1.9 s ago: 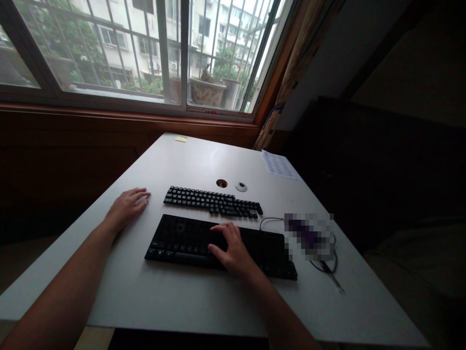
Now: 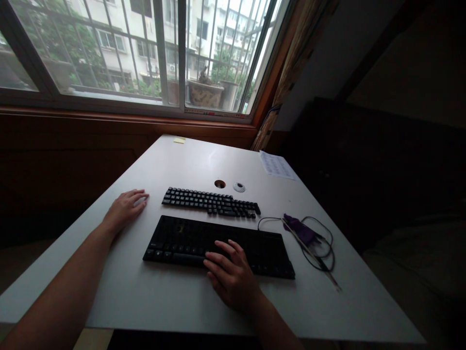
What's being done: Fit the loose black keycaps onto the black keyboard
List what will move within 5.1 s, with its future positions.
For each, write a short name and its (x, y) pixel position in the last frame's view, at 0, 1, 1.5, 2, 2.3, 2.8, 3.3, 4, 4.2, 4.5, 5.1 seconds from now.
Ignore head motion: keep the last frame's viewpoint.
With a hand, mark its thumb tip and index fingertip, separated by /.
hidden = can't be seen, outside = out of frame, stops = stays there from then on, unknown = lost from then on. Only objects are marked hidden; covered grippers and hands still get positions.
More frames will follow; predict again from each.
small black keycap: (210, 211) (210, 211) (210, 211) (208, 211) (202, 216) (203, 215) (203, 216) (215, 247) stops
right hand: (211, 273)/(203, 263) (213, 270)/(203, 263) (218, 230)/(211, 223) (215, 220)/(209, 211) (210, 221)/(203, 212) (205, 217)/(203, 211) (205, 217)/(203, 212) (219, 253)/(216, 246) stops

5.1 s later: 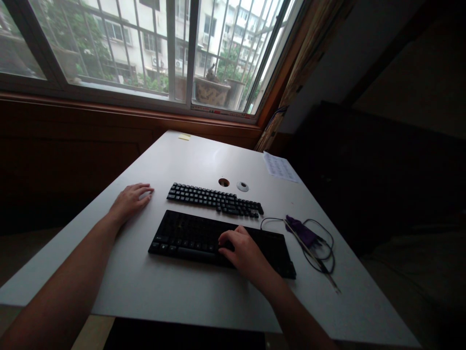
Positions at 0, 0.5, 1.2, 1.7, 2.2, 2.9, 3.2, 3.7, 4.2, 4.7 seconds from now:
right hand: (223, 250)/(220, 244) (222, 252)/(219, 245) (221, 253)/(218, 245) (219, 252)/(218, 245) (218, 243)/(218, 224) (217, 244)/(218, 223) (220, 244)/(221, 221) (224, 245)/(221, 226) (224, 275)/(214, 256) (219, 280)/(212, 257)

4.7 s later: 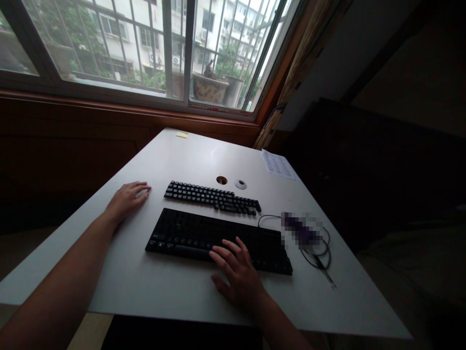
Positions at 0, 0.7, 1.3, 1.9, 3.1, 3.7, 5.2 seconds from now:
small black keycap: (216, 207) (216, 207) (216, 207) (216, 207) (210, 212) (216, 227) (222, 248)
right hand: (216, 277)/(209, 255) (215, 275)/(209, 255) (220, 257)/(214, 240) (221, 217)/(216, 205) (211, 212)/(209, 208) (220, 230)/(216, 226) (226, 249)/(221, 248)

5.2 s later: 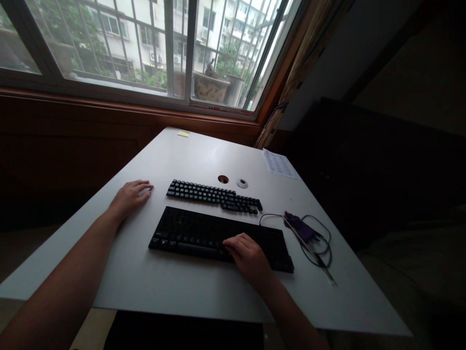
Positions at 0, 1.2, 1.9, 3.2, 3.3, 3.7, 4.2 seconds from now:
left hand: (149, 193)/(152, 188) (149, 193)/(152, 187) (149, 193)/(152, 188) (148, 192)/(152, 187) (147, 191)/(151, 186) (147, 188)/(146, 182) (146, 187)/(143, 180)
right hand: (228, 247)/(223, 245) (228, 250)/(221, 246) (227, 266)/(219, 251) (229, 268)/(222, 249) (230, 268)/(222, 250) stops

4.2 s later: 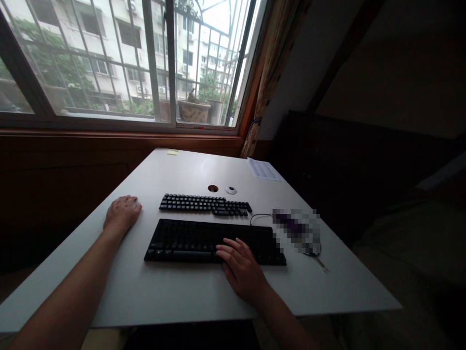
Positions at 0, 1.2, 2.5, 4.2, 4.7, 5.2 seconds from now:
small black keycap: (215, 213) (215, 213) (211, 216) (224, 243) stops
right hand: (227, 264)/(216, 255) (225, 264)/(216, 254) (219, 217)/(211, 213) (225, 250)/(221, 240) (226, 250)/(220, 241) (224, 249)/(219, 244)

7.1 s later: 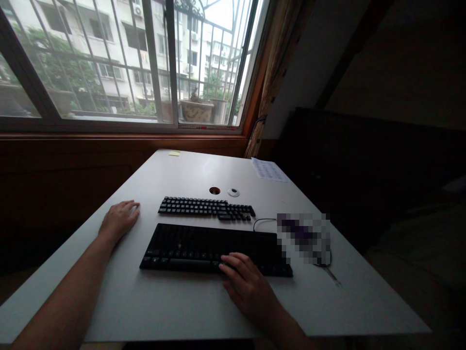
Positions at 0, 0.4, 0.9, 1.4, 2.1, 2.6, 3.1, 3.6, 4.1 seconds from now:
left hand: (138, 211)/(139, 205) (138, 211)/(140, 206) (141, 211)/(147, 208) (156, 223)/(162, 220) (158, 224)/(161, 225) stops
right hand: (229, 282)/(219, 266) (227, 283)/(219, 262) (231, 276)/(220, 265) (231, 274)/(220, 265) (235, 271)/(222, 263) (237, 274)/(223, 266) (235, 270)/(221, 263) (231, 227)/(226, 219) (225, 227)/(220, 221)

